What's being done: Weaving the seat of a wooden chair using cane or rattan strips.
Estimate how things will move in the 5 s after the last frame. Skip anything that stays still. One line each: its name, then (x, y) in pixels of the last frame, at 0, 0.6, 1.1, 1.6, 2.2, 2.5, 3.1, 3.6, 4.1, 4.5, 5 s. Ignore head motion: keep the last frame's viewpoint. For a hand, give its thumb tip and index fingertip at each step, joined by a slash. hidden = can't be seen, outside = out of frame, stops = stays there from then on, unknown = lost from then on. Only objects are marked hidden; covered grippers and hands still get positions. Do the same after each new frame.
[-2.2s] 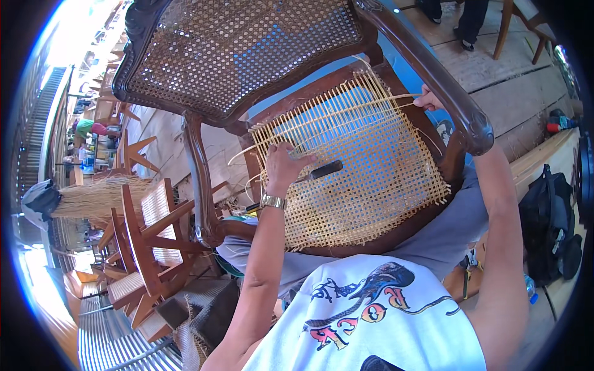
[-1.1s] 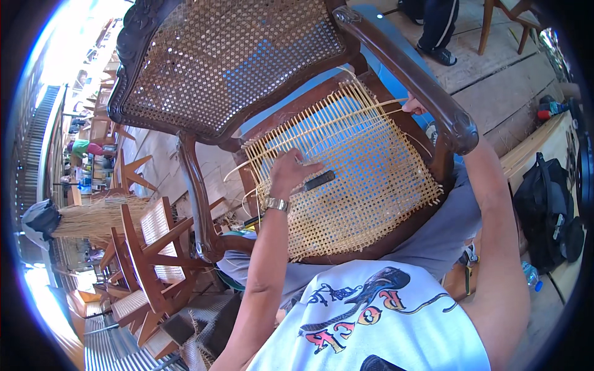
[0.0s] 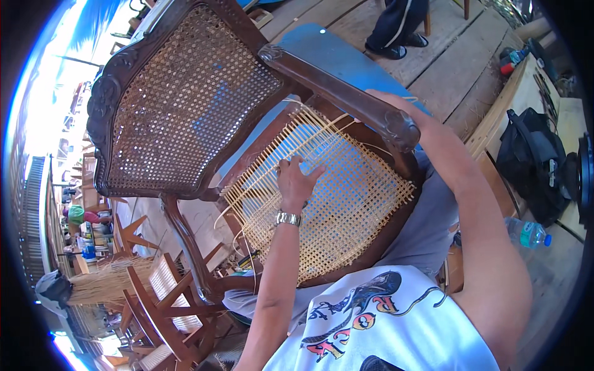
thin cane strand: (316, 149) (317, 149) (330, 139) (336, 137) (338, 135) (339, 135) (331, 143) (333, 142) (336, 142) (296, 178) (296, 178)
left hand: (323, 171)/(299, 161) (325, 177)/(304, 167) (341, 155)/(315, 146) (341, 158)/(322, 144) (350, 151)/(330, 141) (350, 152)/(331, 140) (340, 166)/(319, 147) (343, 161)/(323, 148) (342, 159)/(324, 150) (353, 216)/(323, 189) (239, 360)/(240, 330)
right hand: (368, 94)/(362, 102) (367, 104)/(362, 104) (369, 116)/(363, 114) (365, 120)/(365, 118) (369, 115)/(374, 113) (372, 116)/(376, 115) (356, 113)/(348, 106) (367, 110)/(355, 108) (364, 113)/(353, 107) (394, 106)/(386, 102) (346, 213)/(336, 193)

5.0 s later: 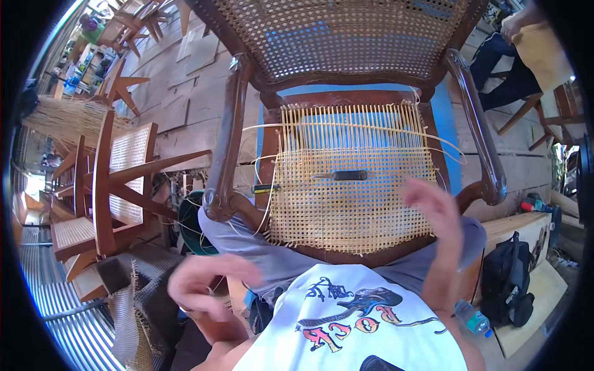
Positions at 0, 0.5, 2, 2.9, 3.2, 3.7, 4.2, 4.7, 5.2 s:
black-handled knife: (342, 175) (342, 175) (453, 146) (380, 98) (383, 144) (394, 138) (419, 113) stops
thick flat rattan guide strip: (353, 126) (351, 124) (344, 141) (352, 143) (344, 147) (346, 147) (349, 146) stops
left hand: (222, 316)/(243, 275) (256, 129)/(259, 129) (249, 161)/(244, 159) (261, 151)/(259, 148) (261, 156)/(259, 149) (262, 159)/(264, 153) (260, 159)/(261, 153) (263, 161)/(267, 153) (262, 159)/(265, 153)
right hand: (420, 213)/(413, 191) (358, 186)/(358, 171) (446, 146)/(455, 142) (387, 114)/(393, 119) (394, 126)/(400, 127) (408, 128)/(411, 130) (425, 115)/(426, 115) (421, 125)/(423, 125) (424, 129)/(425, 127)

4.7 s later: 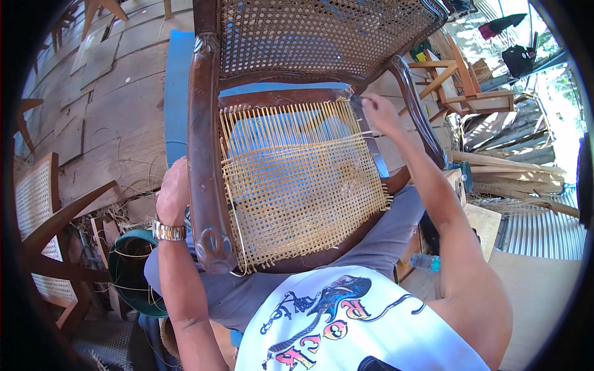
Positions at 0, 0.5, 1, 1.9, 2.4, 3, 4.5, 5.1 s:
black-handled knife: (356, 104) (354, 107) (362, 135) (362, 104) (322, 135) (304, 110) (263, 151) (261, 153)
thick flat rattan guide strip: (288, 147) (287, 148) (287, 148) (289, 147) (277, 149) (270, 152) (253, 157) (250, 158)
left hand: (203, 179)/(206, 169) (201, 177)/(203, 169) (201, 180)/(204, 166) (206, 182)/(197, 163) (201, 168)/(200, 168) (208, 175)/(208, 164) (198, 159)/(198, 162) (200, 164)/(200, 163)
right hand: (357, 118)/(356, 118) (359, 121)/(357, 120) (369, 123)/(368, 124) (371, 109)/(368, 105) (330, 125)/(329, 127) (306, 119)/(303, 121) (273, 134)/(269, 136) (274, 143)/(270, 148)

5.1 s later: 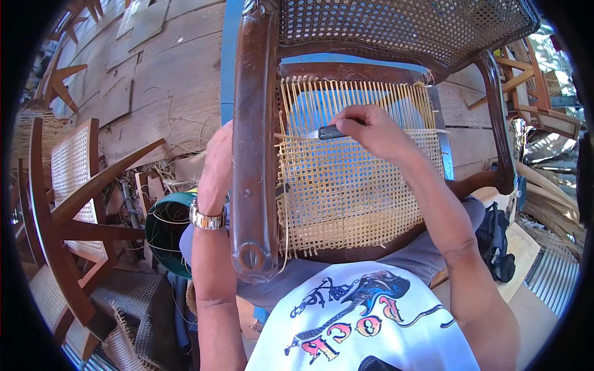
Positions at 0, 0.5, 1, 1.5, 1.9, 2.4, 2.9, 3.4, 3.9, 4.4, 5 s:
black-handled knife: (325, 133) (312, 133) (315, 139) (310, 139) (309, 139) (340, 101) (330, 95) (350, 118) (375, 109) (396, 110) (377, 84)
thick flat rattan guide strip: (311, 137) (319, 137) (302, 138) (320, 136) (317, 135) (336, 133) (334, 133) (335, 136) (343, 135) stops
left hand: (254, 138)/(254, 136) (283, 100)/(280, 97) (282, 154)/(274, 147) (295, 177)/(280, 139) (296, 178)/(281, 140) (266, 137)/(258, 136) (256, 140)/(257, 140) (259, 149)/(257, 145) (260, 153)/(258, 138) (259, 155)/(257, 140) (261, 153)/(253, 133)
right hand: (340, 125)/(336, 129) (327, 129)/(322, 131) (330, 137)/(324, 138) (325, 135)/(320, 138) (324, 134)/(319, 139) (353, 101)/(350, 105) (345, 90)/(341, 95) (360, 106)/(360, 107) (387, 97)/(385, 97) (408, 103)/(405, 103) (389, 99)/(386, 102)

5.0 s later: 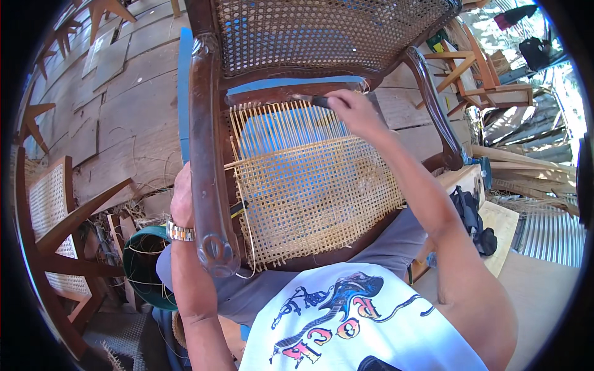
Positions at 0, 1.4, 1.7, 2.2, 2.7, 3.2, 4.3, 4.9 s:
black-handled knife: (317, 100) (350, 115) (356, 103) (376, 116) (334, 147) (305, 198) stops
thick flat rattan guide strip: (290, 150) (294, 149) (297, 147) (298, 147) (295, 148) (296, 147) (291, 151) (258, 144)
left hand: (219, 177)/(211, 160) (215, 180)/(217, 168) (214, 181)/(215, 168) (212, 180)/(214, 167) (214, 173)/(208, 169) (206, 168)/(196, 168) (207, 167)/(198, 169) (120, 161)/(112, 168)
right hand: (326, 111)/(325, 114) (356, 110)/(355, 109) (359, 112)/(359, 112) (383, 117)/(382, 115) (350, 152)/(347, 145) (384, 123)/(386, 115) (380, 124)/(389, 119) (375, 131)/(385, 128)

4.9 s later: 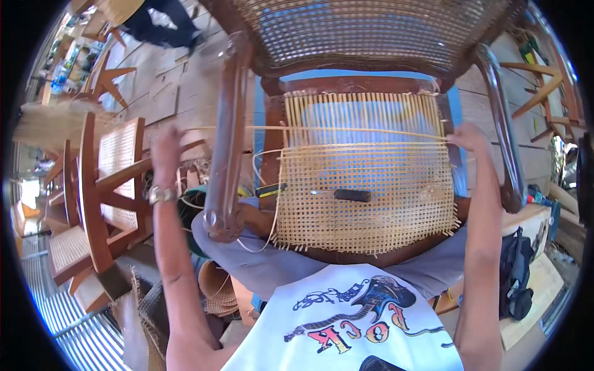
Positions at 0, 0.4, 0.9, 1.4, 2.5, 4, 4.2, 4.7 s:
thick flat rattan guide strip: (325, 129) (336, 131) (338, 125) (338, 126) (349, 123) (365, 99) stops
thin cane strand: (353, 146) (353, 146) (353, 146) (353, 146) (353, 146) (364, 134) (366, 134) (387, 163)
left hand: (184, 129)/(177, 134) (186, 60)/(179, 61) (223, 91)/(218, 91) (232, 77)/(231, 74) (238, 80)/(245, 83) (188, 230)/(182, 220) (193, 246)/(184, 236) (243, 263)/(214, 241)
right hand: (446, 139)/(459, 139) (435, 97)/(436, 97) (472, 116)/(475, 119) (470, 124)/(471, 127) (470, 128)/(473, 128) (438, 131)/(444, 136) (443, 136)/(449, 139) (474, 187)/(474, 180)

